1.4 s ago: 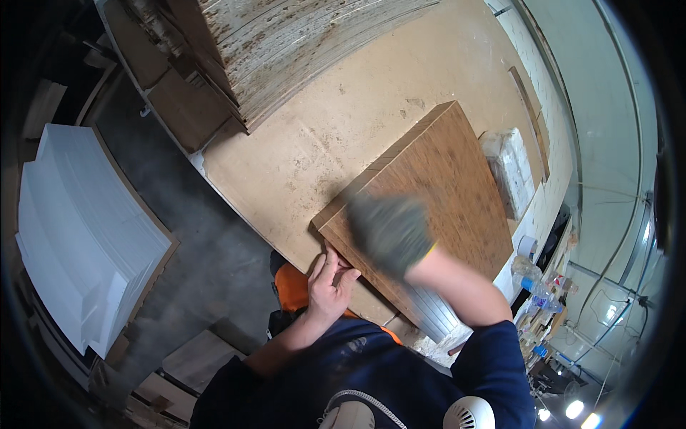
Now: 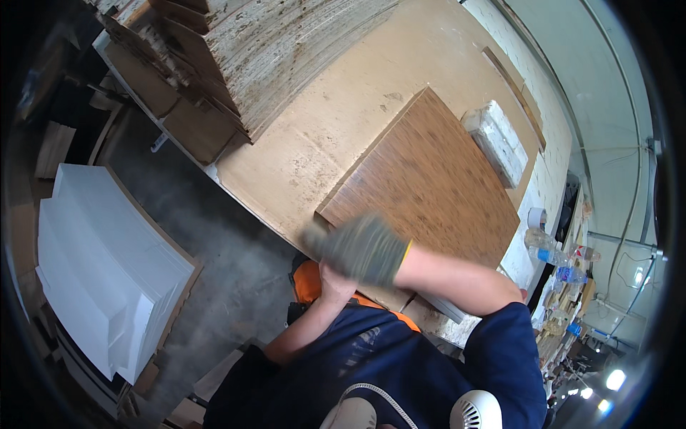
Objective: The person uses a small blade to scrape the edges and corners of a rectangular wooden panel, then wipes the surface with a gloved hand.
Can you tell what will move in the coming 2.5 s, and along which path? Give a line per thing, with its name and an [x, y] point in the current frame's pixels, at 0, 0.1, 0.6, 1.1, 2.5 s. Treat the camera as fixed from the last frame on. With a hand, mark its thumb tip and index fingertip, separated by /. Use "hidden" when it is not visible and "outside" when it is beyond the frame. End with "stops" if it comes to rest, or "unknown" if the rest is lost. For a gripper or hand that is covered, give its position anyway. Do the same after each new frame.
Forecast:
rectangular brown wooden panel: [422, 193] [422, 193] [422, 193] [422, 193] [446, 218]
small thin blade: hidden hidden [430, 246] [431, 260] [432, 251]
left hand: [361, 248]/[340, 223] [366, 246]/[345, 220] [351, 249]/[330, 223] [347, 168]/[336, 146] [340, 202]/[344, 175]
right hand: [339, 238]/[333, 224] [341, 232]/[341, 225] [422, 276]/[424, 252] [418, 281]/[425, 262] [418, 280]/[430, 259]

